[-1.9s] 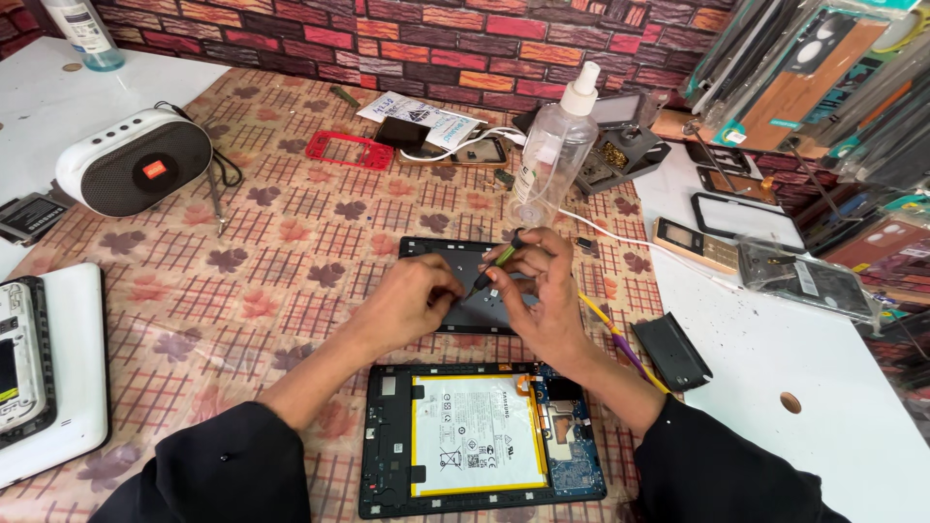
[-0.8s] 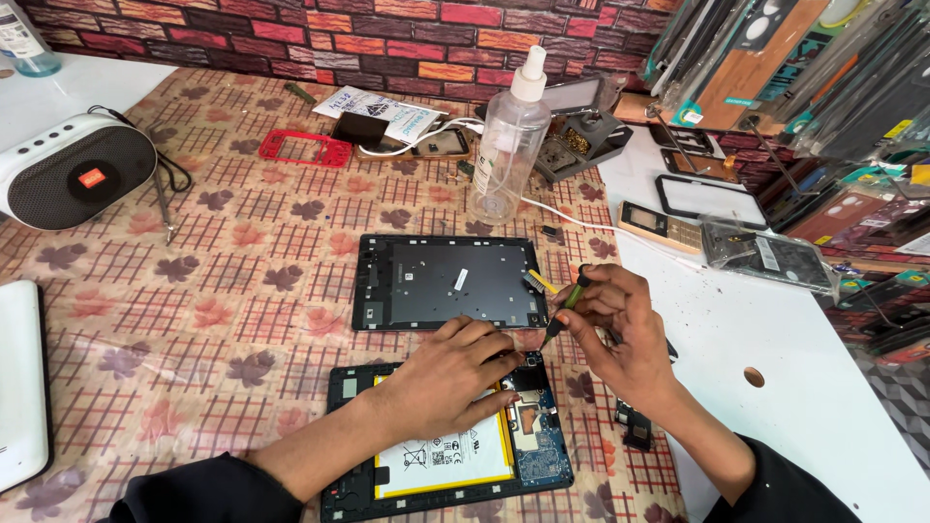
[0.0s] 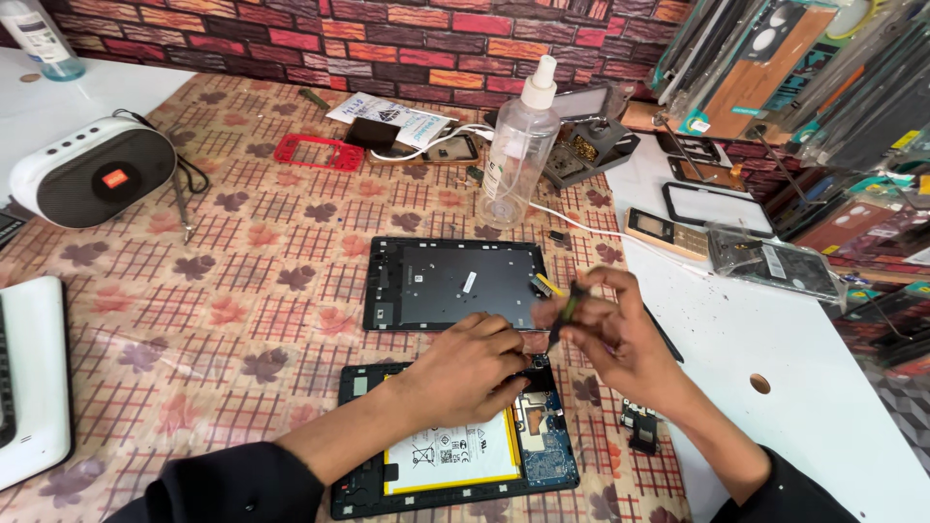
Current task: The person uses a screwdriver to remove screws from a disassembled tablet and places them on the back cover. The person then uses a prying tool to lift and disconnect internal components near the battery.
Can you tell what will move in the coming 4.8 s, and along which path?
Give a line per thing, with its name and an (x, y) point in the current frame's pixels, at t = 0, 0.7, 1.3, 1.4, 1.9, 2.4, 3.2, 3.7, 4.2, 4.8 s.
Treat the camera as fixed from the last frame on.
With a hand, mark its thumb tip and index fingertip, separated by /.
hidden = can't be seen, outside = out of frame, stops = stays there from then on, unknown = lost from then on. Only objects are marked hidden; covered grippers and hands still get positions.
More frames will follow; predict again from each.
green and black precision screwdriver: (564, 314) (570, 313) (573, 304) (576, 307) (581, 308) (518, 252) (530, 262) (531, 256) (524, 247) (588, 204)
small black-handled metal-tipped tool: hidden hidden hidden hidden hidden (423, 276) (422, 281) (454, 317) (441, 300) (399, 263)
left hand: (522, 389)/(514, 373) (521, 378)/(513, 372) (522, 380)/(517, 371) (522, 378)/(519, 370) (452, 283)/(459, 279) (438, 276)/(441, 270) (436, 275)/(443, 269) (472, 328)/(481, 309) (470, 301)/(466, 295) (426, 255)/(422, 246)
right hand: (565, 334)/(585, 286) (562, 332)/(591, 288) (571, 323)/(594, 284) (572, 326)/(601, 283) (565, 325)/(607, 274) (518, 276)/(545, 217) (529, 285)/(555, 224) (518, 278)/(560, 219) (511, 264)/(562, 209) (572, 223)/(644, 172)

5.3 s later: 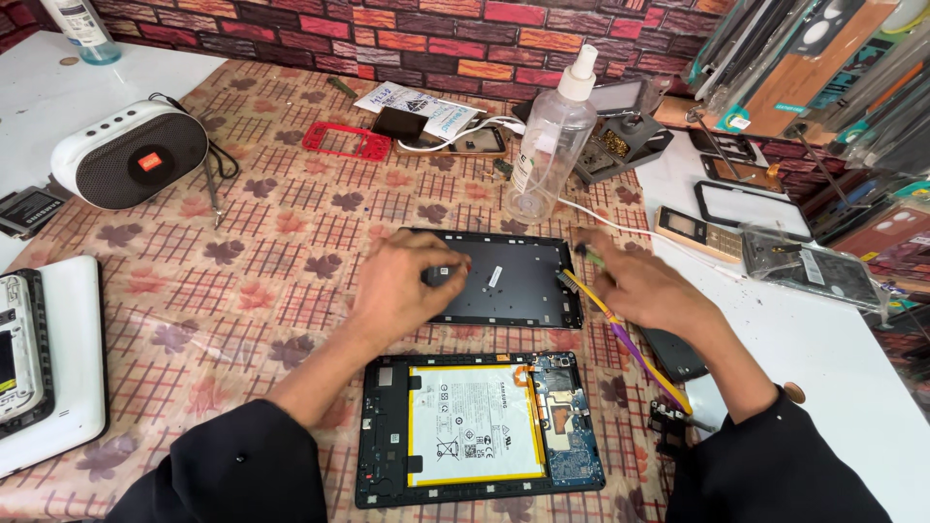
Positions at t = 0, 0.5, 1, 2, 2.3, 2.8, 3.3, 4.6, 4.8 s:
green and black precision screwdriver: (590, 256) (570, 264) (543, 276) (536, 278) (536, 278) (536, 278) (537, 277) (536, 277) (557, 279)
small black-handled metal-tipped tool: (439, 275) (470, 314) stops
left hand: (461, 277)/(461, 266) (489, 320)/(489, 308) (493, 326)/(492, 313) (494, 330)/(493, 318) (492, 330)/(491, 317) (492, 329)/(491, 318) (493, 330)/(492, 318) (495, 333)/(488, 317) (496, 328)/(492, 309)
right hand: (599, 290)/(593, 234) (612, 264)/(612, 203) (544, 285)/(578, 238) (537, 289)/(571, 247) (539, 288)/(572, 248) (537, 288)/(572, 248) (538, 289)/(572, 249) (535, 288)/(571, 248) (556, 290)/(593, 248)

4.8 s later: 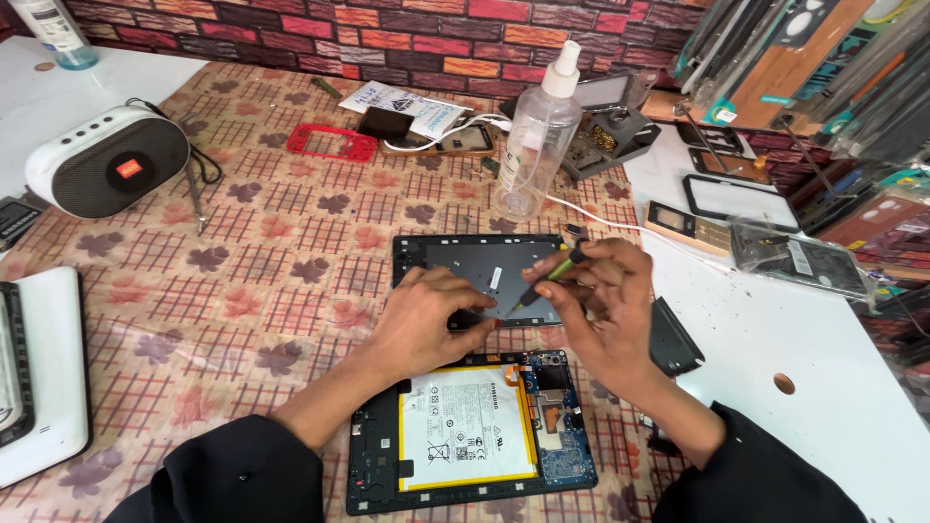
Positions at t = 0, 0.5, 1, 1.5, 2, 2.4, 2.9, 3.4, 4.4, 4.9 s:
green and black precision screwdriver: (548, 279) (648, 437) (629, 445) (616, 467) (621, 469) (621, 459) (629, 444) (634, 442) (548, 250) (523, 247)
left hand: (488, 329)/(484, 310) (551, 476)/(565, 453) (545, 485)/(558, 462) (544, 485)/(557, 459) (544, 481)/(557, 456) (544, 449)/(561, 433) (516, 378)/(523, 368) (512, 386)/(516, 377) (441, 282)/(460, 270) (452, 298)/(469, 283)
right hand: (547, 290)/(583, 248) (651, 454)/(696, 399) (630, 465)/(670, 419) (618, 501)/(645, 456) (604, 496)/(656, 450) (601, 482)/(675, 454) (613, 470)/(667, 424) (633, 468)/(676, 431) (546, 275)/(580, 204) (520, 270)/(554, 207)

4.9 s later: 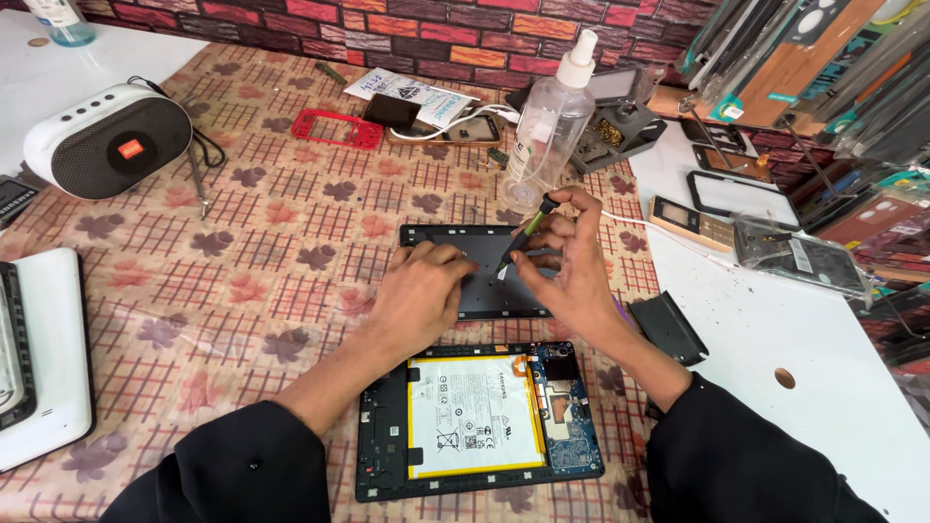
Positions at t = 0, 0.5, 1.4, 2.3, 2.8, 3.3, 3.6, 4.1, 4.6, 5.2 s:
green and black precision screwdriver: (523, 237) (535, 232) (540, 232) (537, 236) (540, 242) (594, 378) (585, 399) (588, 411) (587, 423) (610, 428)
left hand: (451, 288)/(468, 273) (483, 303)/(481, 280) (483, 287)/(487, 267) (480, 289)/(488, 268) (487, 303)/(493, 268) (515, 375)/(523, 361) (517, 380)/(523, 369) (514, 380)/(523, 369) (517, 381)/(523, 370) (523, 470)/(532, 461)
right hand: (519, 259)/(555, 196) (526, 258)/(571, 195) (526, 257)/(580, 199) (524, 264)/(578, 202) (528, 268)/(583, 206) (591, 404)/(638, 334) (582, 431)/(620, 369) (582, 440)/(622, 386) (581, 449)/(616, 407) (598, 449)/(651, 417)

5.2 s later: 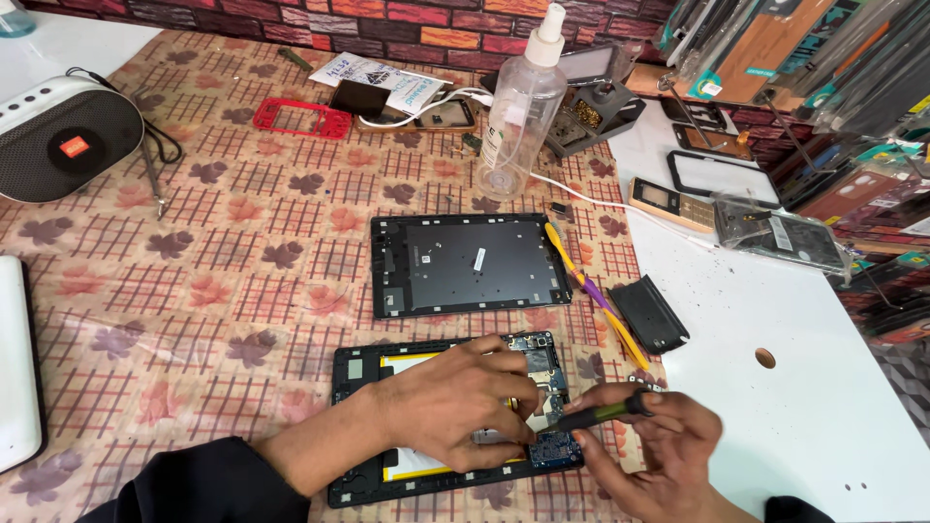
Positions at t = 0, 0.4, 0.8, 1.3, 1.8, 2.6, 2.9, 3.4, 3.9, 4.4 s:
green and black precision screwdriver: (593, 415) (592, 420) (588, 419) (592, 417) (592, 418) (579, 419) (575, 418) (562, 409) (559, 392) (582, 415)
left hand: (507, 461)/(516, 451) (504, 448)/(519, 433) (505, 448)/(520, 432) (506, 447)/(521, 437) (508, 446)/(522, 436) (508, 449)/(523, 433) (507, 448)/(521, 433) (503, 442)/(514, 429) (493, 333)/(489, 329) (456, 279)/(458, 270)
right hand: (582, 436)/(632, 404) (581, 445)/(645, 406) (578, 442)/(639, 403) (583, 441)/(645, 400) (587, 444)/(647, 403) (576, 445)/(627, 403) (574, 445)/(613, 401) (555, 435)/(584, 390) (551, 430)/(578, 380) (544, 436)/(616, 383)

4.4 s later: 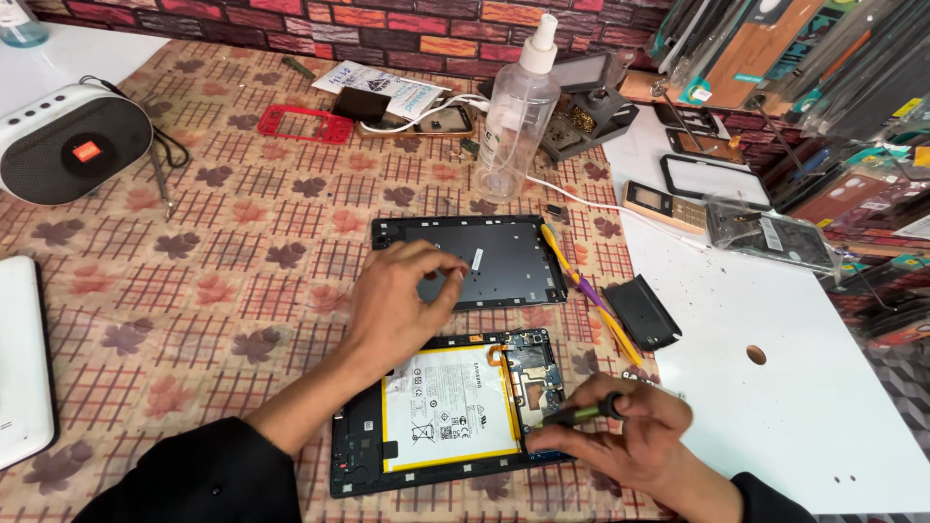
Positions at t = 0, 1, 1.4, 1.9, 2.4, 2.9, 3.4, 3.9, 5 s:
green and black precision screwdriver: (580, 414) (548, 375) (552, 371) (554, 369) (563, 367) (628, 331) (629, 358) (624, 364) (608, 349)
left hand: (455, 281)/(458, 273) (417, 267)/(438, 243) (424, 256)/(424, 253) (426, 248)/(440, 241) (405, 259)/(415, 248) (502, 348)/(504, 332) (520, 392)/(529, 372) (519, 393)/(526, 374) (514, 359)/(520, 346)
right hand: (543, 435)/(612, 382) (546, 408)/(569, 339) (546, 404)/(574, 332) (547, 404)/(574, 328) (552, 398)/(590, 321) (606, 346)/(691, 296) (600, 376)/(704, 330) (593, 381)/(693, 343) (594, 379)/(643, 314)

